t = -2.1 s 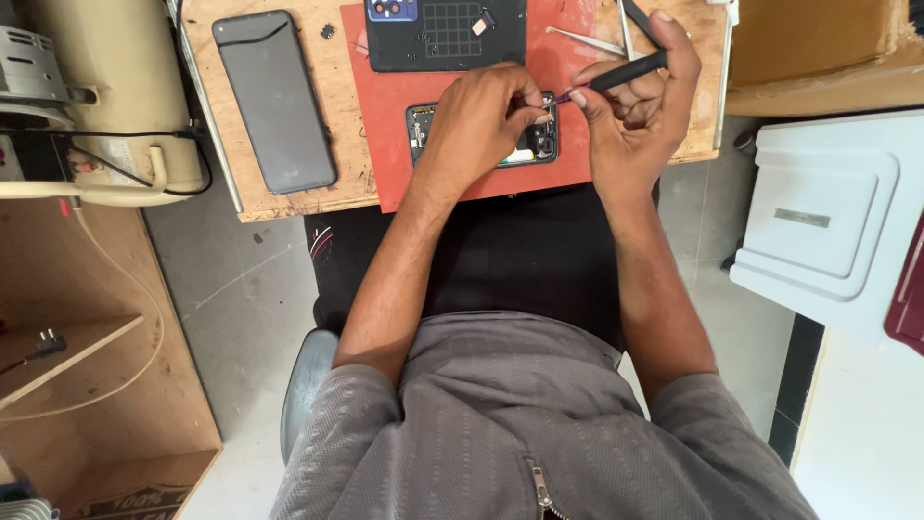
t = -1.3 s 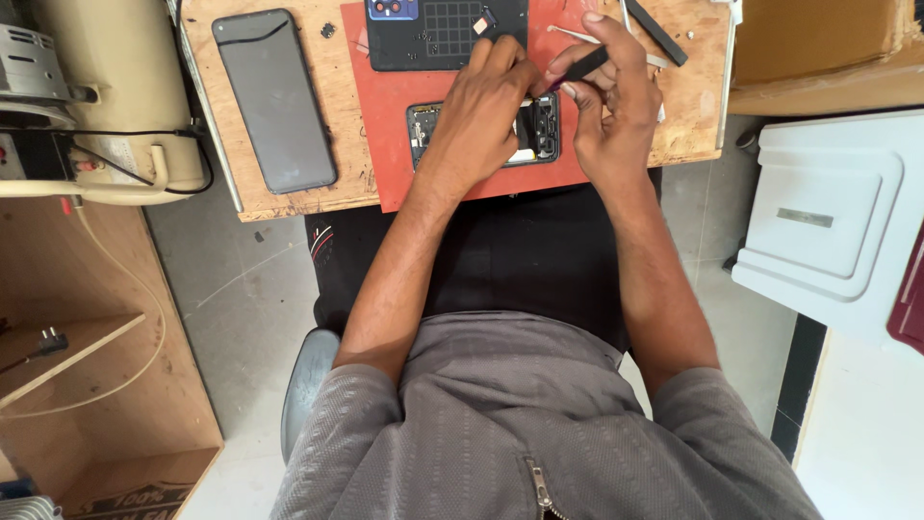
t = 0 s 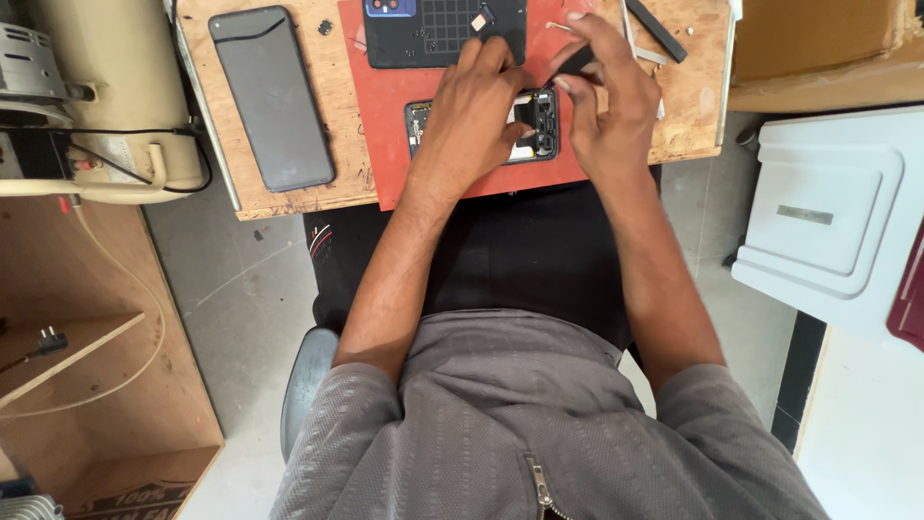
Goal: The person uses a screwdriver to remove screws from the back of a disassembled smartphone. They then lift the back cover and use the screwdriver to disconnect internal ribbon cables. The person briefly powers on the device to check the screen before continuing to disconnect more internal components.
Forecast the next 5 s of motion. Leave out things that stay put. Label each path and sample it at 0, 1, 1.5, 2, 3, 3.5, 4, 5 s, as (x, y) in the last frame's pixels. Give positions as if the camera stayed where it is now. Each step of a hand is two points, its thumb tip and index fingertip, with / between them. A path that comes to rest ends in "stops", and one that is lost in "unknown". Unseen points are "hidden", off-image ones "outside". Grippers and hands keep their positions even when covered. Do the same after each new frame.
black and purple precision screwdriver: (572, 64) (572, 66) (570, 69) (571, 73) (568, 64) (567, 65) (628, 80) (611, 92)
small SIM card tray: (481, 20) (479, 25) (478, 28) (506, 49) stops
left hand: (521, 135)/(529, 86) (498, 29)/(491, 16) (481, 39)/(477, 10) (506, 55)/(497, 44) (482, 30)/(482, 20) (514, 114)/(508, 108) (542, 113)/(530, 105) (533, 126)/(529, 115)
right hand: (568, 65)/(577, 12) (542, 70)/(574, 21) (546, 76)/(567, 25) (562, 79)/(574, 27) (559, 74)/(571, 25) (554, 70)/(575, 22) (596, 82)/(683, 30) (590, 99)/(647, 45)

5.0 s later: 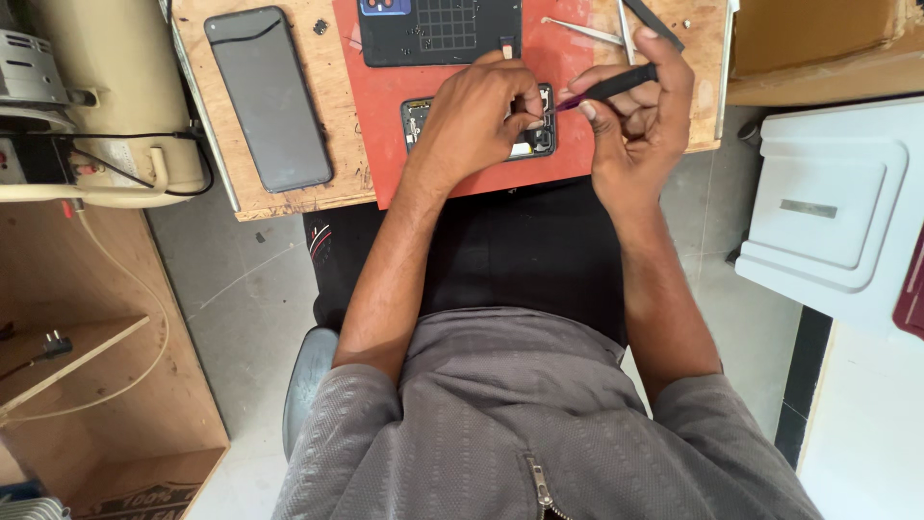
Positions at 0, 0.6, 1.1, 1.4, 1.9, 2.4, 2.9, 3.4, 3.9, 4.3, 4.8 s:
black and purple precision screwdriver: (609, 87) (618, 90) (628, 89) (634, 86) (622, 84) (607, 90) (614, 93) (627, 94) (661, 95) (679, 104) (672, 112)
left hand: (530, 122)/(527, 111) (540, 123)/(532, 112) (556, 118)/(538, 111) (560, 122)/(540, 110) (552, 127)/(539, 112) (553, 124)/(545, 106) (536, 138)/(545, 121) (543, 100)/(530, 89) (542, 110)/(541, 107) (522, 124)/(529, 116) (567, 144)/(549, 131)
right hand: (588, 94)/(645, 38) (588, 96)/(662, 34) (599, 96)/(680, 38) (603, 92)/(684, 32) (598, 89)/(658, 36) (588, 91)/(632, 45) (595, 95)/(644, 49) (603, 99)/(674, 45) (630, 98)/(737, 37) (650, 113)/(770, 50) (637, 115)/(757, 64)

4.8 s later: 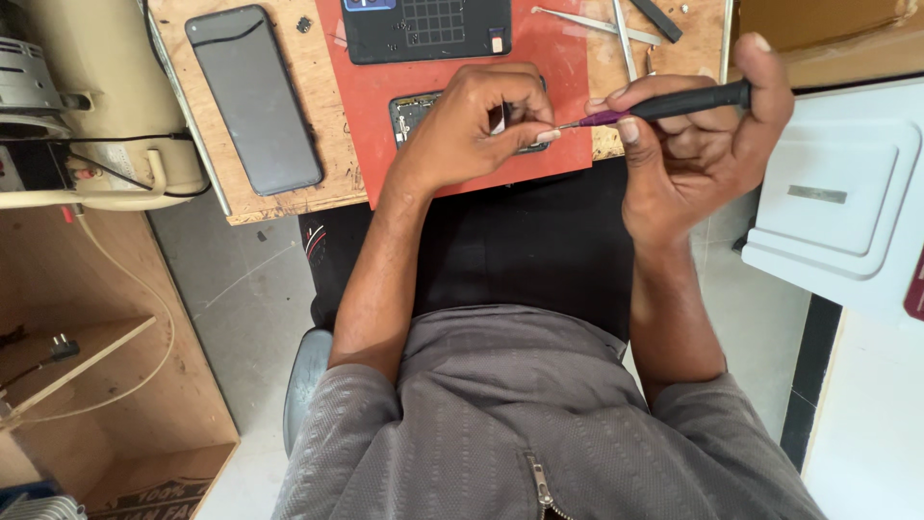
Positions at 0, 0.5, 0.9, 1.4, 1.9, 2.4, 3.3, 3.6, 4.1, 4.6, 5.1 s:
black and purple precision screwdriver: (661, 105) (636, 96) (593, 89) (569, 100) (557, 109) (552, 100) (567, 95) (565, 96) (551, 114) (558, 103) (637, 87)
left hand: (556, 140)/(537, 127) (546, 126)/(529, 116) (507, 123)/(526, 113) (518, 121)/(521, 114) (527, 126)/(519, 105) (480, 70)/(495, 49) (464, 1)/(458, 4) (457, 3)/(446, 2) (503, 74)/(479, 84) (503, 104)/(488, 96) (547, 114)/(533, 109)
right hand: (626, 110)/(748, 54) (605, 102)/(698, 40) (576, 93)/(617, 37) (564, 103)/(579, 55) (558, 109)/(562, 68) (542, 107)/(554, 64) (542, 102)/(575, 52) (536, 107)/(575, 56) (560, 113)/(551, 77) (538, 111)/(565, 68) (606, 81)/(702, 34)

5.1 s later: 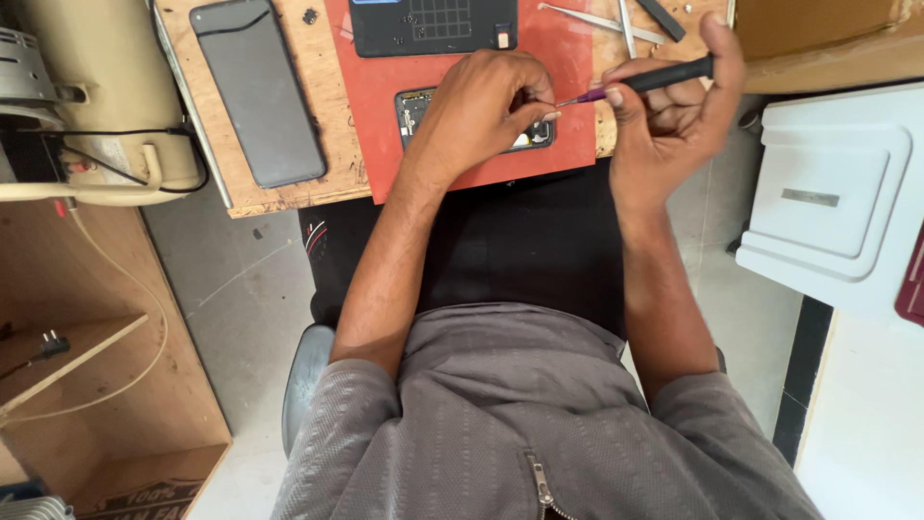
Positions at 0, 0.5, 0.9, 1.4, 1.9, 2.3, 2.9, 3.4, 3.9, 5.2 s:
black and purple precision screwdriver: (642, 82) (628, 78) (624, 80) (620, 88) (598, 93) (588, 97) (590, 97) (638, 84) (646, 97) (622, 101)
left hand: (551, 109)/(537, 104) (555, 111)/(537, 96) (555, 112)/(541, 102) (558, 121)/(543, 104) (520, 117)/(542, 113) (536, 113)/(540, 108) (478, 50)/(490, 35) (533, 122)/(523, 124) (565, 116)/(546, 100) (537, 129)/(544, 114)
right hand: (611, 76)/(709, 28) (598, 79)/(693, 16) (598, 81)/(670, 16) (594, 91)/(662, 32) (581, 91)/(619, 42) (571, 95)/(600, 53) (565, 97)/(607, 45) (610, 86)/(693, 37) (621, 92)/(721, 44) (607, 101)/(664, 42)

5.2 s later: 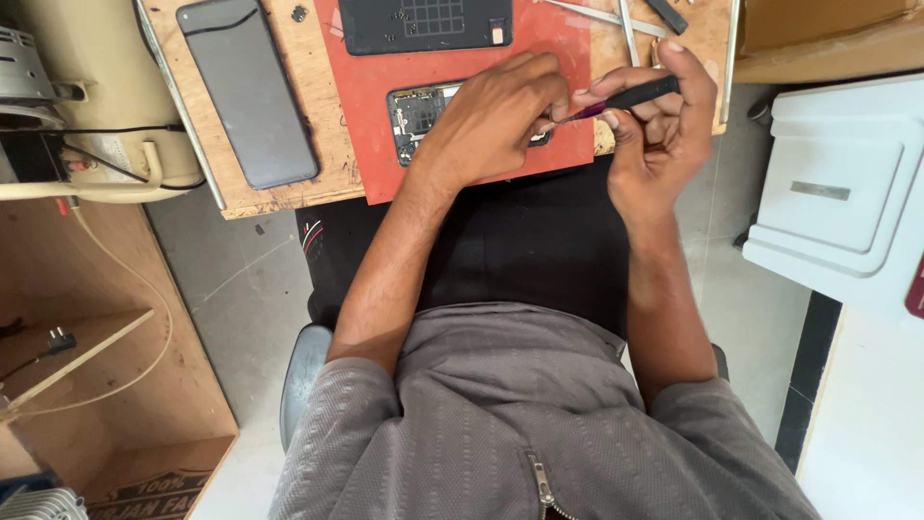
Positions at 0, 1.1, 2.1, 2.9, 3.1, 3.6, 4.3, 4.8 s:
black and purple precision screwdriver: (627, 98) (644, 105) (625, 107) (592, 100) (584, 103) (575, 96) (593, 97) (584, 107)
left hand: (539, 126)/(546, 111) (562, 122)/(574, 108) (542, 138)/(558, 120) (536, 112)/(534, 113) (525, 112)/(531, 111) (462, 44)/(471, 33) (421, 20)/(405, 23) outside/(452, 12)
right hand: (611, 98)/(670, 38) (624, 102)/(690, 61) (606, 106)/(663, 60) (574, 97)/(615, 50) (569, 100)/(601, 58) (571, 101)/(587, 57) (571, 93)/(610, 48) (578, 110)/(588, 64)

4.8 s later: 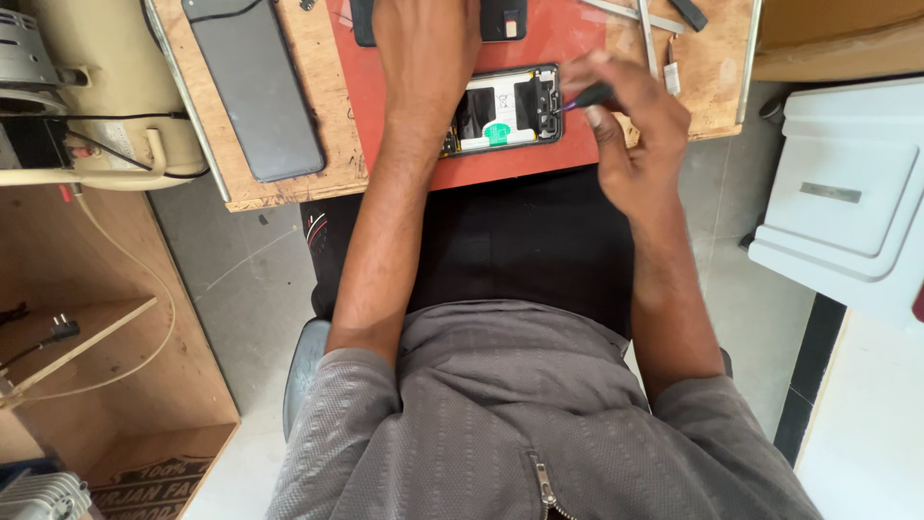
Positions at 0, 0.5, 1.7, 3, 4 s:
black and purple precision screwdriver: (589, 97) (598, 84) (723, 85) (640, 96) (609, 117)
right hand: (583, 99)/(594, 51) (563, 95)/(606, 46) (684, 81)/(833, 48) (610, 98)/(704, 47) (608, 116)/(641, 76)

